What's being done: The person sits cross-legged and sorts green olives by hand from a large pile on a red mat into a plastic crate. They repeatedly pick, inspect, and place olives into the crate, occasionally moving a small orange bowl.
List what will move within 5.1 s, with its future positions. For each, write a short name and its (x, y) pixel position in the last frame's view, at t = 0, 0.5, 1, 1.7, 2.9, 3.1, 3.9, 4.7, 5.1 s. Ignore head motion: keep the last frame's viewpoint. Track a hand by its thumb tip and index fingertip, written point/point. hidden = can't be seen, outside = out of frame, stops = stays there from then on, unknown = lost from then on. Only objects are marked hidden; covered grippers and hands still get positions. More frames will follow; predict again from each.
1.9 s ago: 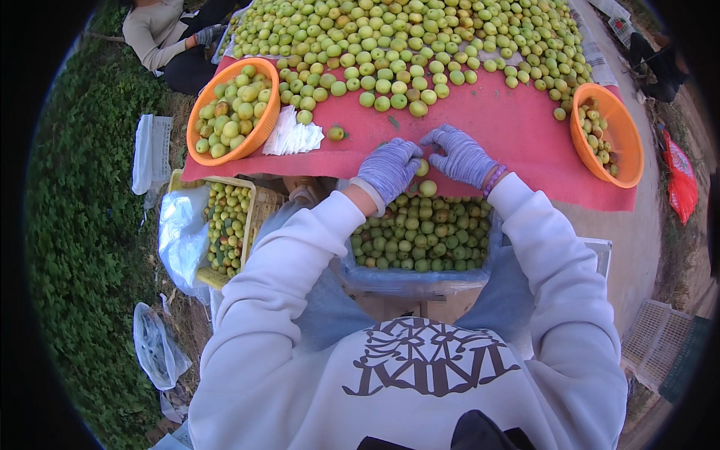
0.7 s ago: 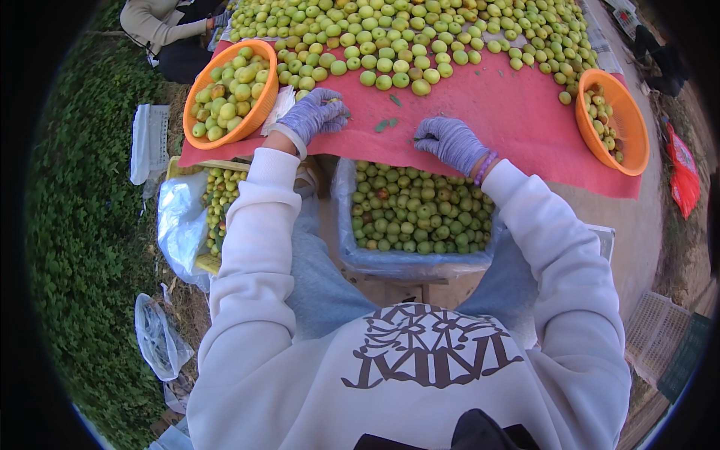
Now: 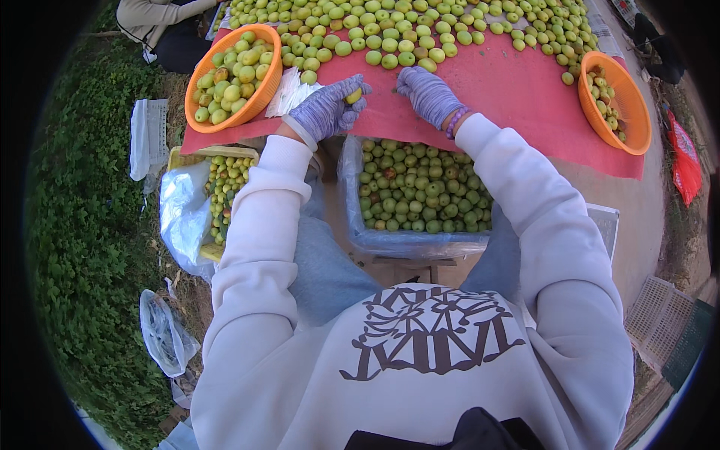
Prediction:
yellow-green olive with a brown spot: (353, 96) (381, 168) (371, 183) hidden hidden hidden hidden hidden hidden
green olive: hidden hidden hidden hidden hidden hidden (553, 146) (536, 145) (538, 142)
left hand: (358, 78)/(368, 89) (393, 175)/(381, 161) (375, 191)/(364, 174) (438, 195)/(441, 169) (438, 226)/(436, 192) (438, 224)/(429, 186) (458, 214)/(461, 183) (483, 203)/(479, 179) (491, 209)/(494, 178)
right hand: (404, 88)/(405, 83) (575, 253)/(575, 250) (518, 305)/(528, 293) (464, 197)/(479, 172) (473, 156)/(473, 135) (474, 163)/(477, 141) (554, 131)/(546, 135) (540, 126)/(531, 126) (541, 123)/(531, 123)

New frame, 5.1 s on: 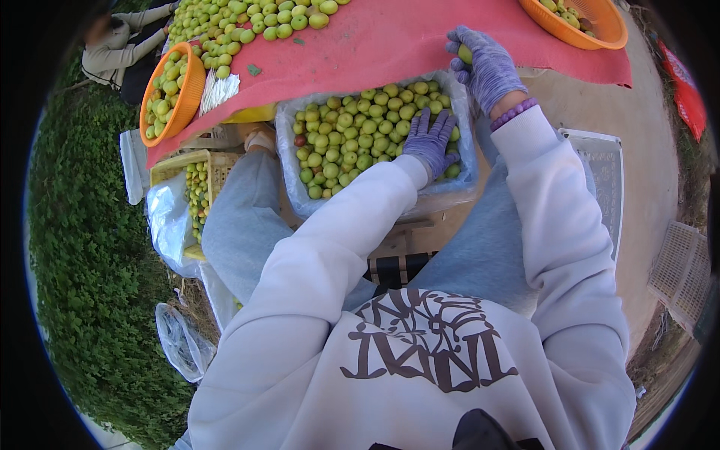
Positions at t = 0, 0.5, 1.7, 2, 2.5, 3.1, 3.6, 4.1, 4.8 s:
small bunch of green olives: hidden hidden (308, 195) (304, 192) (328, 186) (337, 186) (335, 184) hidden hidden
left hand: (454, 155)/(449, 119) (375, 164)/(359, 132) (290, 177)/(302, 178) (284, 174)/(295, 177) (309, 167)/(315, 169) (318, 168)/(324, 168) (318, 164)/(324, 165) (276, 179)/(282, 157) (175, 221)/(186, 217)
right hand: (457, 30)/(449, 35) (409, 105)/(410, 97) (360, 164)/(370, 149) (387, 160)/(400, 144) (380, 163)/(392, 139) (357, 142)/(359, 132) (338, 156)/(341, 147) (274, 205)/(273, 169) (340, 134)/(339, 112)

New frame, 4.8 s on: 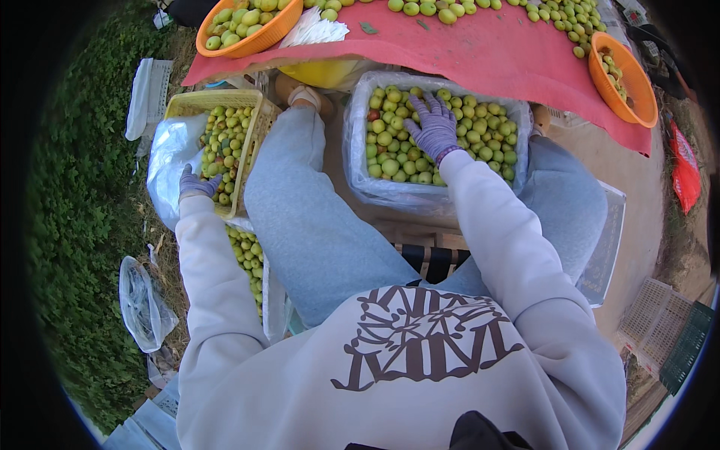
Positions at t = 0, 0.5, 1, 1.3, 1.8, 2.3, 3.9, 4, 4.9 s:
left hand: (188, 160)/(200, 161) (390, 165)/(385, 130) (398, 162)/(389, 125) (396, 147)/(392, 119) (413, 132)/(422, 119) (410, 128)/(406, 101) (403, 114)/(397, 92) (405, 117)/(399, 94) (396, 178)/(399, 177)
right hand: (412, 123)/(415, 103) (416, 158)/(422, 135) (432, 152)/(452, 123) (443, 138)/(453, 118) (424, 153)/(439, 124) (483, 129)/(494, 120) (474, 123)/(475, 107) (469, 120)/(471, 104) (394, 116)/(404, 99)

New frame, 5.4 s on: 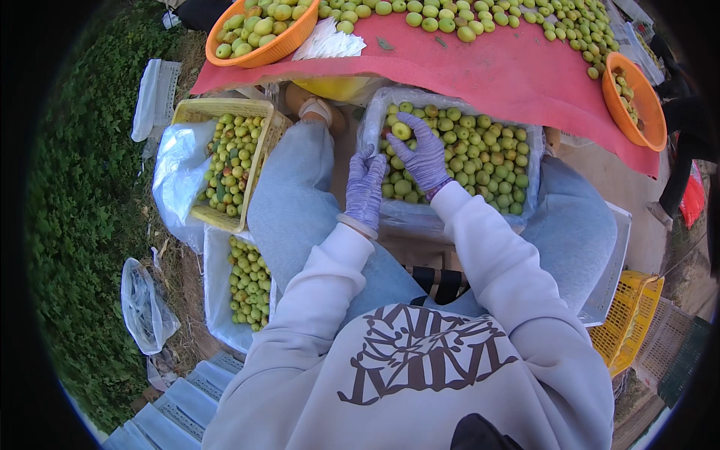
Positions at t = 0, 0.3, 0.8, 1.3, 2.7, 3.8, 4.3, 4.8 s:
orange plastic colander bowl: (262, 28) (262, 28) (262, 28) (262, 28) (260, 25) (460, 244) (448, 227) (455, 205)
yellow-green olive: (402, 130) (383, 154) (298, 158) (232, 165) hidden hidden hidden hidden
left hand: (384, 158)/(376, 148) (389, 158)/(384, 145) (369, 157)/(385, 157) (220, 157)/(218, 150) (237, 53)/(240, 54) (388, 177)/(391, 176) (390, 147)/(396, 142) (393, 139)/(403, 134)
right hand: (390, 139)/(401, 116) (378, 168)/(384, 140) (373, 161)/(382, 147) (424, 212)/(439, 186) (427, 216)/(429, 208) (490, 275)/(510, 254) (502, 233)/(511, 218) (514, 195)/(516, 189)

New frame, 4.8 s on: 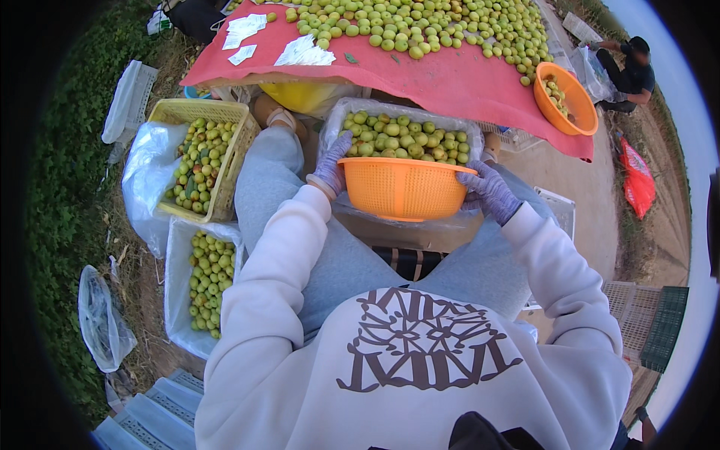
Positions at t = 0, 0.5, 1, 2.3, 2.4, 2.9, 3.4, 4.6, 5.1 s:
orange plastic colander bowl: (406, 187) (426, 181) (457, 195) (509, 175) (510, 177) (425, 109) (214, 34) (220, 39) (220, 39)
left hand: (351, 138)/(359, 136) (369, 146)/(360, 137) (398, 178)/(371, 163) (399, 214)/(406, 183) (400, 214)/(404, 183) (371, 140)/(377, 136) (196, 56)/(203, 59) (389, 166)/(396, 147) (396, 177)/(399, 147)
right hand: (457, 171)/(459, 172) (477, 159)/(476, 161) (502, 176)/(506, 167) (529, 188)/(535, 154) (534, 188)/(541, 155) (485, 152)/(495, 122) (442, 228)/(444, 222) (447, 170)/(459, 157) (427, 152)/(430, 138)

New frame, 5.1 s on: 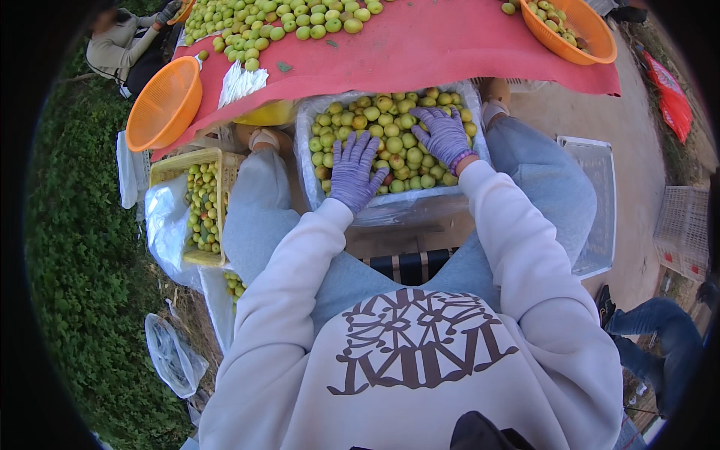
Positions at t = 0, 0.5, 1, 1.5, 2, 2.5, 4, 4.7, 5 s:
left hand: (385, 170)/(375, 138) (402, 177)/(393, 145) (368, 131)/(365, 111) (340, 117)/(336, 103) (334, 121)/(318, 105) (346, 142)/(327, 115) (382, 178)/(374, 156) (384, 184)/(377, 155) (381, 189)/(378, 163)
right hand: (414, 129)/(414, 111) (398, 133)/(404, 100) (401, 107)/(400, 97) (365, 133)/(360, 111) (357, 133)/(360, 115) (406, 116)/(412, 88) (410, 166)/(416, 149) (403, 164)/(407, 140) (387, 181)/(383, 157)

